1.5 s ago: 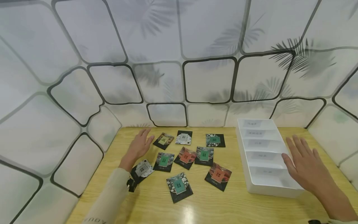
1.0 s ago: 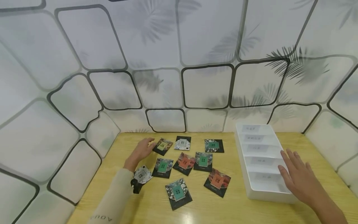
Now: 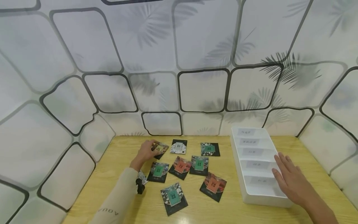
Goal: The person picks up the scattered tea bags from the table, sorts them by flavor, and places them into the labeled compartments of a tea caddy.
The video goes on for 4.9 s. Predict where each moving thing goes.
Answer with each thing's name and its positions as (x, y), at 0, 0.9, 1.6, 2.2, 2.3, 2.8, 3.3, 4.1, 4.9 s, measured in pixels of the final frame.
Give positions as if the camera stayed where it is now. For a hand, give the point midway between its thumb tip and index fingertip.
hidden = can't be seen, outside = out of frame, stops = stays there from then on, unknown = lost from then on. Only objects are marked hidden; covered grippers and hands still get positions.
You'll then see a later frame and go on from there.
yellow and black tea bag: (160, 150) (158, 151) (160, 147) (167, 148) (168, 148) (167, 145) (173, 146) (188, 137) (207, 130)
white compartmented tea caddy: (260, 166) hidden (250, 162) stops
left hand: (160, 147) (157, 147) (159, 144) (165, 145) (166, 145) (168, 144) (172, 143) (187, 135) (207, 128)

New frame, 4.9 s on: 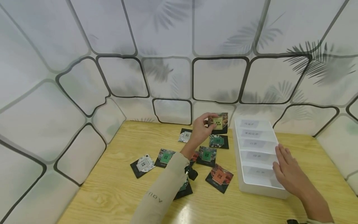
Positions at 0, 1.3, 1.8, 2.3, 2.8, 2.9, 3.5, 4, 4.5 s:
yellow and black tea bag: (218, 123) (238, 116) (245, 116) (248, 117) (247, 124) stops
left hand: (218, 120) (235, 113) (243, 113) (245, 115) (243, 117) (242, 117) (235, 120) (230, 126) (223, 132)

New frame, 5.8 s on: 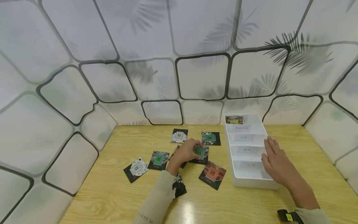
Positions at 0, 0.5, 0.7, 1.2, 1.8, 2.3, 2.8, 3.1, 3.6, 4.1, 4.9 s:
green and black tea bag: (200, 154) (199, 154) (199, 154) (200, 151) (198, 145) (200, 143) (203, 143) (205, 145) (209, 144) (217, 147) (234, 141)
left hand: (202, 153) (201, 153) (201, 152) (201, 148) (199, 142) (201, 138) (204, 139) (205, 139) (208, 139) (214, 142) (232, 136)

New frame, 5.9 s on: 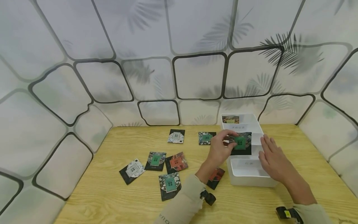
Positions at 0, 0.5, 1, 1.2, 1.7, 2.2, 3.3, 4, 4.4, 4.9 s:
green and black tea bag: (241, 143) (243, 146) (241, 152) stops
red and black tea bag: (216, 177) (216, 177) (216, 177) (216, 177) (216, 177) (216, 177) (213, 177) (211, 177) (207, 171) (206, 170)
left hand: (237, 139) (239, 142) (238, 146) (237, 145) (230, 149) (220, 154) (215, 173) (214, 175) (212, 169) (209, 163)

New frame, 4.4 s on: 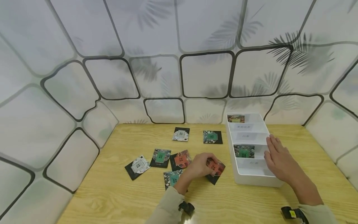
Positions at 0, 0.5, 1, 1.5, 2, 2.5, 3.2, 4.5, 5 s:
red and black tea bag: (214, 169) (212, 166) (212, 157) (219, 149) (235, 145) (244, 149) (250, 155) (248, 167) (248, 167)
left hand: (217, 168) (214, 162) (213, 153) (218, 145) (231, 141) (240, 146) (245, 152) (245, 156) (234, 148)

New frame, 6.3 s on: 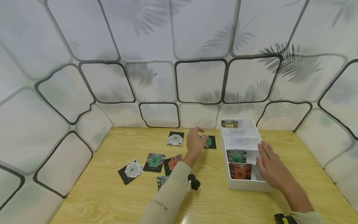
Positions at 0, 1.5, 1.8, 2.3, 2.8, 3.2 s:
left hand: (206, 134) (207, 142) (205, 141) (207, 139) (207, 135) (206, 136)

